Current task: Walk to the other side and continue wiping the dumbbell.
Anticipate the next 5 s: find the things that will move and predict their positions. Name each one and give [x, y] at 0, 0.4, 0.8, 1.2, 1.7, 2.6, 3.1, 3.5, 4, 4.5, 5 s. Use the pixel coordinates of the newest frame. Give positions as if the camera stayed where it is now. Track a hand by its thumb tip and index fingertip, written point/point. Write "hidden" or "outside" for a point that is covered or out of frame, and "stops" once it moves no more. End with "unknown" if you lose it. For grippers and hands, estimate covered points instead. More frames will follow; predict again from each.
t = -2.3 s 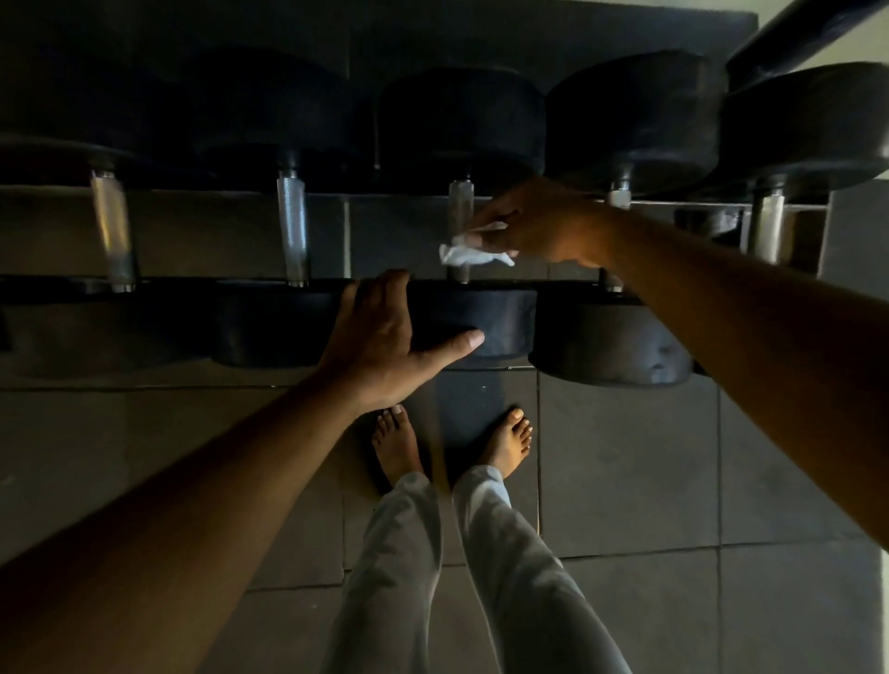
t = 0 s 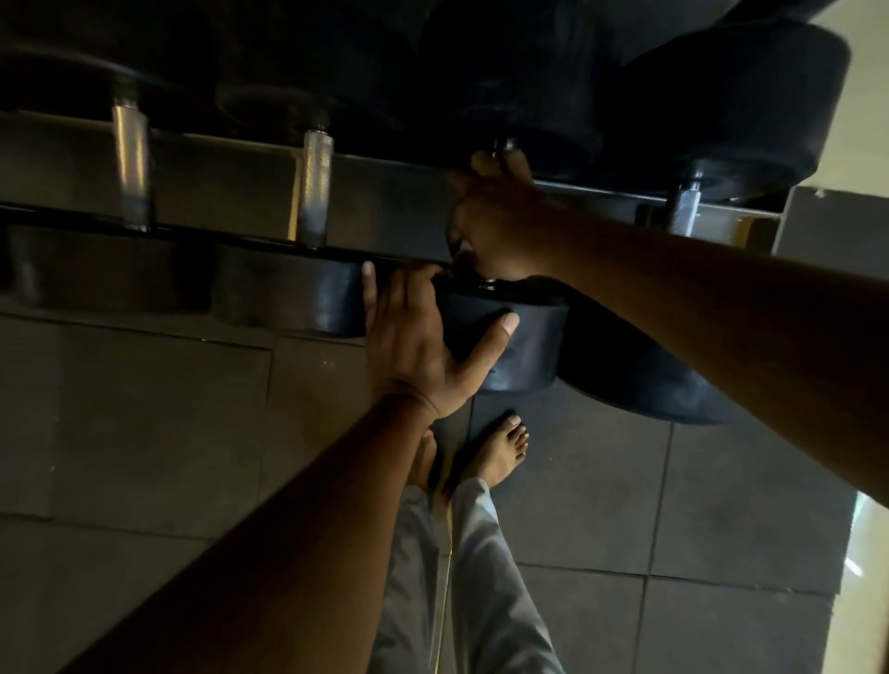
white wet wipe: hidden [503, 268] [497, 270] [497, 270] [498, 269] [495, 166] [485, 166] [492, 163] [501, 160] [516, 161] [525, 167]
right hand: [470, 253]/[467, 234] [510, 277]/[513, 272] [496, 273]/[503, 272] [513, 269]/[504, 264] [505, 270]/[505, 265] [501, 157]/[511, 158] [493, 165]/[491, 164] [482, 162]/[485, 161] [508, 153]/[514, 170] [508, 166]/[519, 175] [512, 167]/[507, 179]

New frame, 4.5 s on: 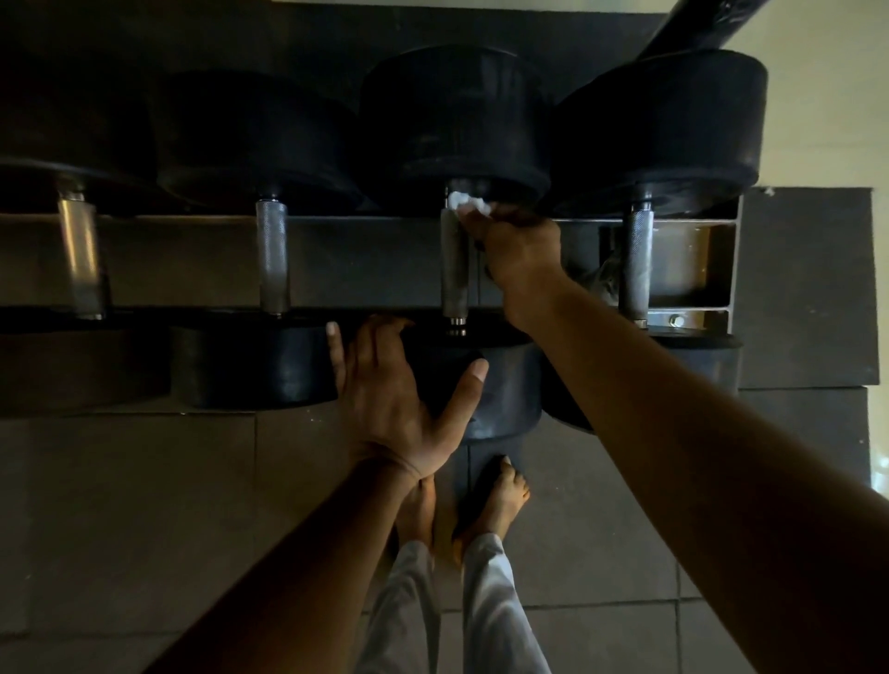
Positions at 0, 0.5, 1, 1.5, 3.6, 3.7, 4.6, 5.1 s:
white wet wipe: [467, 204] [478, 208] [479, 225] [476, 292] [431, 304] [456, 297] [673, 288] [647, 306]
left hand: [473, 358]/[412, 328] [472, 358]/[411, 331] [473, 360]/[412, 330] [472, 358]/[408, 329] [463, 381]/[389, 315] [470, 376]/[390, 313] [652, 318]/[598, 309] [628, 321]/[610, 320]
right hand: [460, 210]/[472, 218] [466, 210]/[463, 221] [468, 237]/[468, 242] [471, 301]/[476, 300] [435, 311]/[433, 311] [454, 299]/[453, 294] [671, 305]/[669, 274] [659, 313]/[640, 292]

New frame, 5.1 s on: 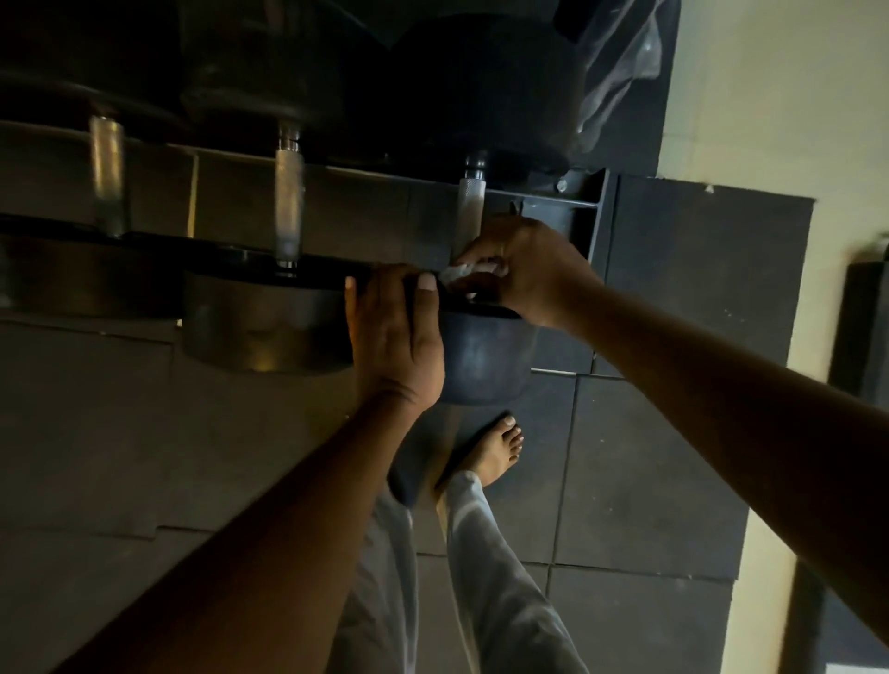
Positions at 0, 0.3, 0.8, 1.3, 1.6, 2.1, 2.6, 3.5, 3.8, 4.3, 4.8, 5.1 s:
white wet wipe: [461, 272] [461, 267] [466, 272] [471, 276] [475, 273] [466, 263] [458, 253] [461, 176] [440, 177] [465, 175] [495, 181] [492, 186]
left hand: [417, 281]/[425, 282] [417, 287]/[417, 277] [422, 287]/[401, 269] [424, 291]/[405, 277] [424, 290]/[408, 281] [422, 290]/[411, 289] [427, 290]/[417, 292] stops
right hand: [471, 280]/[457, 258] [477, 280]/[456, 259] [442, 257]/[437, 243] [485, 292]/[482, 273] [475, 285]/[484, 273] [482, 279]/[471, 285] [472, 283]/[454, 260] [481, 181]/[479, 167] [458, 184]/[454, 178] [488, 180]/[490, 186] [485, 193]/[483, 203] [484, 216]/[483, 223]

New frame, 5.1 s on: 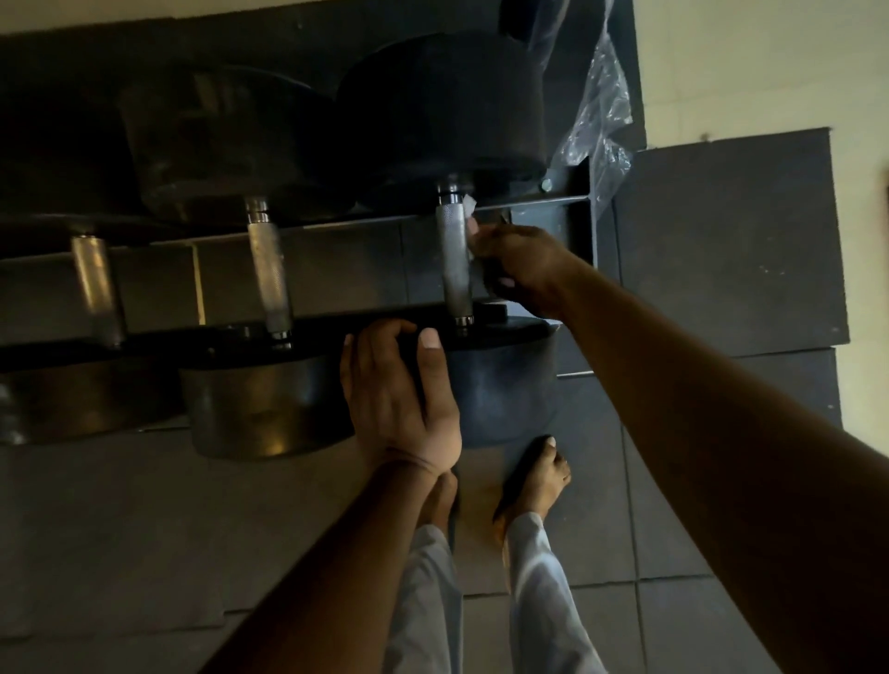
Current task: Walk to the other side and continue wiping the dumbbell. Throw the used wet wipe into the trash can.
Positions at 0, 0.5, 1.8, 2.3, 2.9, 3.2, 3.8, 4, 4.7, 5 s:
white wet wipe: [469, 206] [479, 298] [431, 273] [432, 284] [433, 298] [434, 305] [544, 512] hidden hidden hidden
left hand: [419, 335]/[415, 339] [419, 335]/[417, 339] [413, 366]/[384, 317] [418, 364]/[395, 324] [417, 362]/[393, 322] [410, 361]/[376, 319] [281, 552]/[256, 439] unknown
right hand: [468, 238]/[469, 245] [479, 300]/[482, 303] [450, 257]/[433, 252] [431, 309]/[427, 303] [437, 320]/[435, 315] [425, 309]/[424, 303] [485, 504]/[500, 426] unknown

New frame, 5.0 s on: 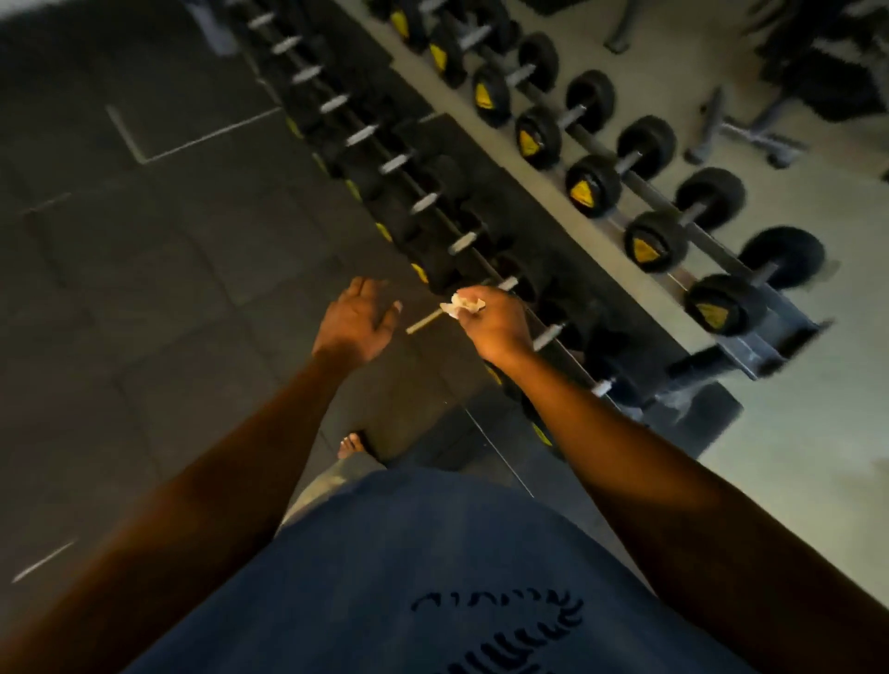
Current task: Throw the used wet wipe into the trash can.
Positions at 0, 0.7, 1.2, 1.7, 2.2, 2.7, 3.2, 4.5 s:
white wet wipe: [464, 304] [177, 151] [94, 8] outside outside outside outside outside
left hand: [398, 306]/[382, 283] [109, 163]/[100, 149] [29, 11]/[15, 4] outside outside outside outside outside
right hand: [459, 313]/[457, 303] [170, 150]/[179, 143] [87, 5]/[98, 4] outside outside outside outside outside

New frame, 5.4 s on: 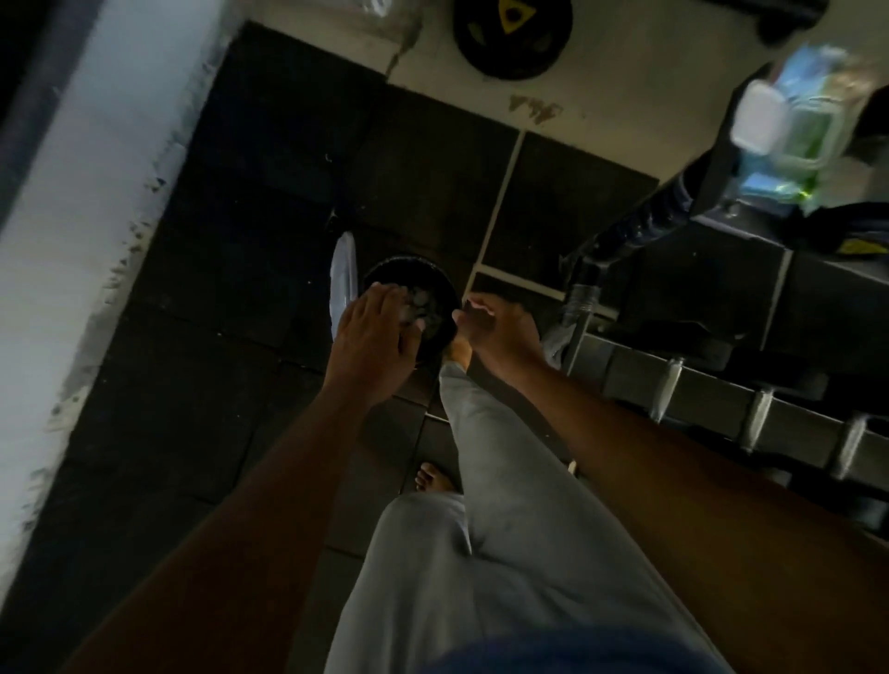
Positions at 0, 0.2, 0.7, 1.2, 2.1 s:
left hand: [418, 322]/[399, 288] [434, 339]/[411, 291] [655, 369]/[623, 293] outside [788, 171]/[786, 150]
right hand: [458, 312]/[468, 297] [491, 326]/[496, 313] [741, 341]/[737, 309] outside [830, 126]/[816, 135]

